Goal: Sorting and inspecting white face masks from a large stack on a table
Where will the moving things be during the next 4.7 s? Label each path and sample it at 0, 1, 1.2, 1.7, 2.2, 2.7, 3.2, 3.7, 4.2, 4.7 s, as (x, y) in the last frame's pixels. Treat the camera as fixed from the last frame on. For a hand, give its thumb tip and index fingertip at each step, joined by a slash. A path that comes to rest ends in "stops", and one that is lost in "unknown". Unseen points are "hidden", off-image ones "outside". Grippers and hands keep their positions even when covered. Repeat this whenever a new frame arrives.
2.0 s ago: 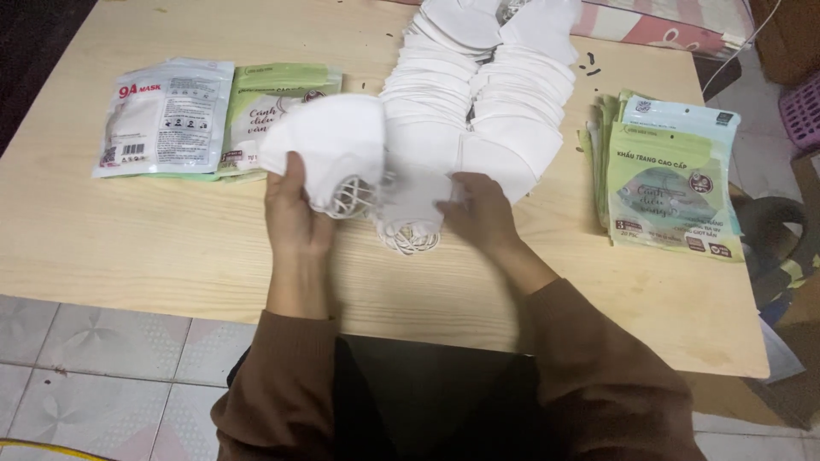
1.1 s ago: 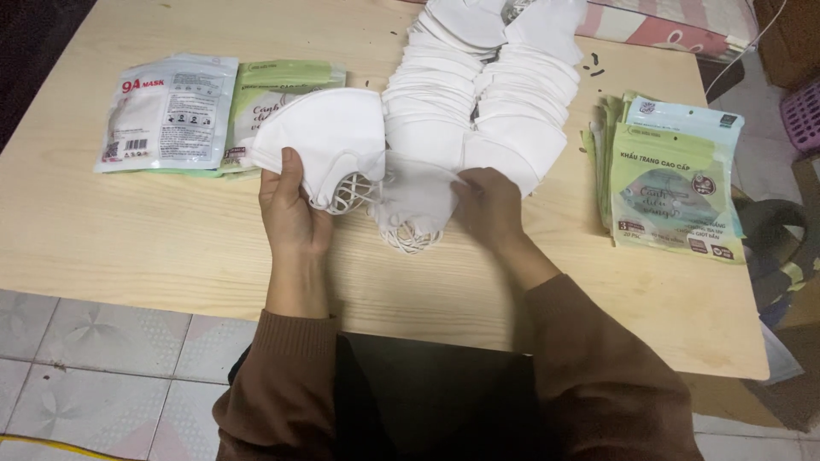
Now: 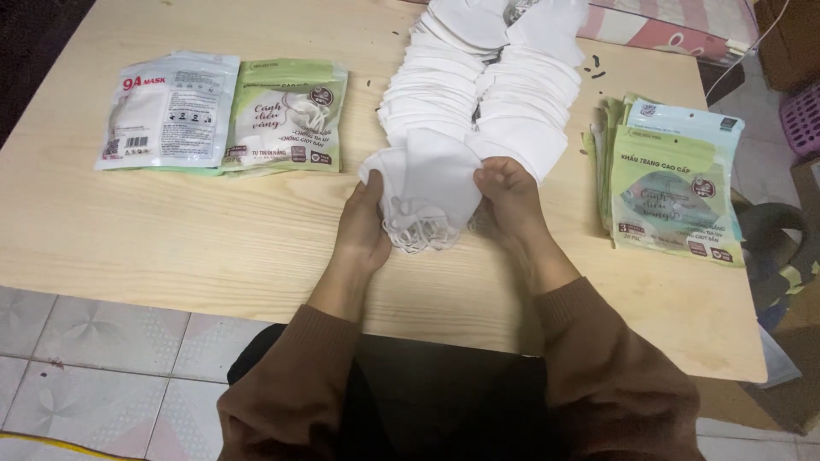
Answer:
bundle of white face masks: (400, 195) (411, 187) (327, 143) (323, 148) (393, 184) (400, 187) (329, 144) (329, 147) (327, 152) (397, 185)
white face mask: hidden hidden (417, 197) (420, 192) (427, 184) hidden hidden hidden hidden hidden
white face mask: hidden hidden hidden hidden hidden hidden (415, 197) (417, 195) (426, 187) (435, 181)
left hand: (377, 171)/(388, 162) (380, 172)/(379, 162) (294, 146)/(309, 132) (286, 146)/(286, 131) (364, 164)/(372, 156) (373, 168)/(375, 160) (292, 147)/(289, 134) (294, 146)/(288, 134) (294, 146)/(285, 133) (366, 165)/(366, 156)
right hand: (476, 173)/(479, 167) (479, 168)/(474, 166) (439, 199)/(452, 175) (455, 186)/(460, 177) (468, 176)/(471, 171) (465, 172)/(460, 174) (434, 206)/(446, 180) (446, 189)/(456, 177) (458, 178)/(460, 171) (449, 184)/(453, 178)

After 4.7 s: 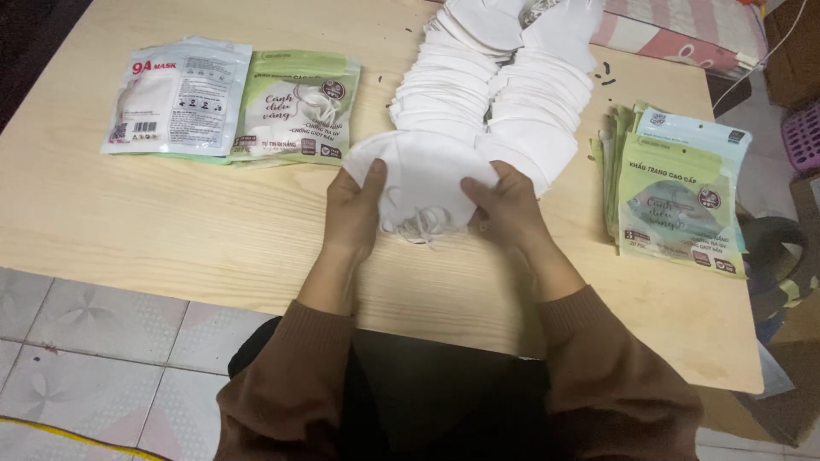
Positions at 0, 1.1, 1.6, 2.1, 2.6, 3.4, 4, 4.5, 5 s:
bundle of white face masks: (410, 182) (342, 138) (405, 181) (443, 205) (490, 239) (493, 233) (501, 247) (491, 232) (457, 229)
white face mask: hidden (429, 190) (477, 174) hidden hidden hidden hidden hidden hidden
left hand: (380, 160)/(380, 151) (309, 135)/(305, 125) (385, 161)/(380, 151) (430, 193)/(381, 160) (448, 208)/(465, 207) (449, 219)/(460, 213) (467, 228)/(469, 201) (423, 198)/(445, 189) (442, 220)/(440, 202)
right hand: (463, 183)/(466, 177) (456, 201)/(463, 190) (506, 159)/(512, 157) (499, 209)/(486, 176) (491, 262)/(490, 227) (494, 269)/(512, 231) (493, 268)/(505, 232) (499, 254)/(502, 235) (534, 224)/(512, 197)

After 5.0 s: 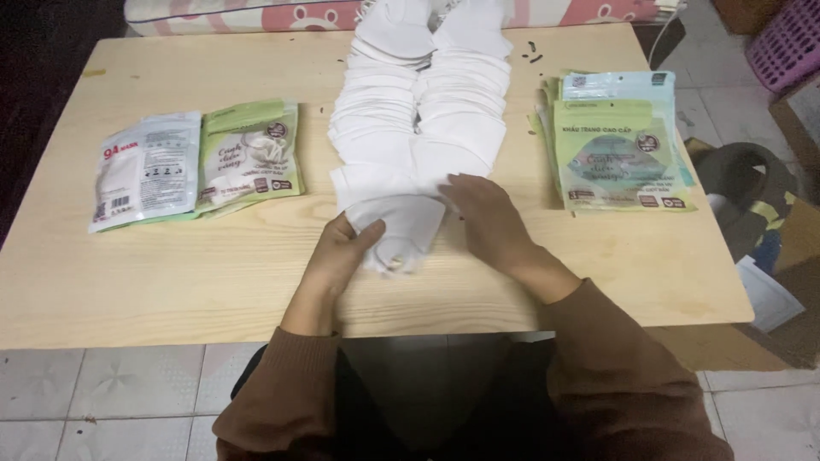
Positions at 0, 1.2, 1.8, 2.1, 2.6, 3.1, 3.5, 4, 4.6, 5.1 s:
bundle of white face masks: (400, 230) (374, 245) (376, 248) stops
left hand: (382, 226)/(380, 210) (341, 203)/(368, 210) (345, 198)/(374, 213) (344, 198)/(374, 214) (319, 258)/(347, 268) (313, 280)/(341, 287) (313, 282)/(341, 288) (312, 283)/(341, 286) (314, 280)/(342, 281) (315, 280)/(344, 279)
right hand: (469, 210)/(441, 190) (379, 272)/(378, 235) (400, 237)/(392, 195) (385, 258)/(384, 236) (388, 246)/(381, 235) (384, 265)/(381, 236) (397, 245)/(380, 216) (387, 253)/(379, 230) (387, 251)/(381, 227) (383, 263)/(379, 233)

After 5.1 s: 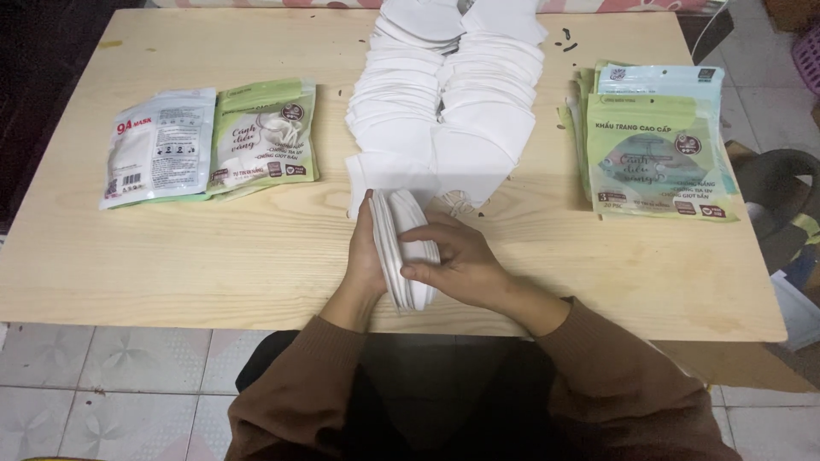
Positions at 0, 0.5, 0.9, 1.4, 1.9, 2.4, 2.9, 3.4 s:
bundle of white face masks: (402, 248) (401, 249) (403, 248) (404, 249) (409, 250) (409, 250) (410, 250) (415, 261)
left hand: (332, 276)/(360, 276) (357, 210)/(387, 217) (376, 182)/(405, 194) (376, 187)/(402, 197) (373, 191)/(392, 200) (374, 193)/(401, 200) (375, 190)/(395, 200) (404, 200)/(402, 213)
right hand: (406, 267)/(403, 235) (404, 274)/(402, 229) (414, 254)/(409, 208) (407, 259)/(404, 234) (415, 247)/(409, 234) (418, 245)/(405, 226) (422, 243)/(408, 218) (421, 251)/(423, 204)

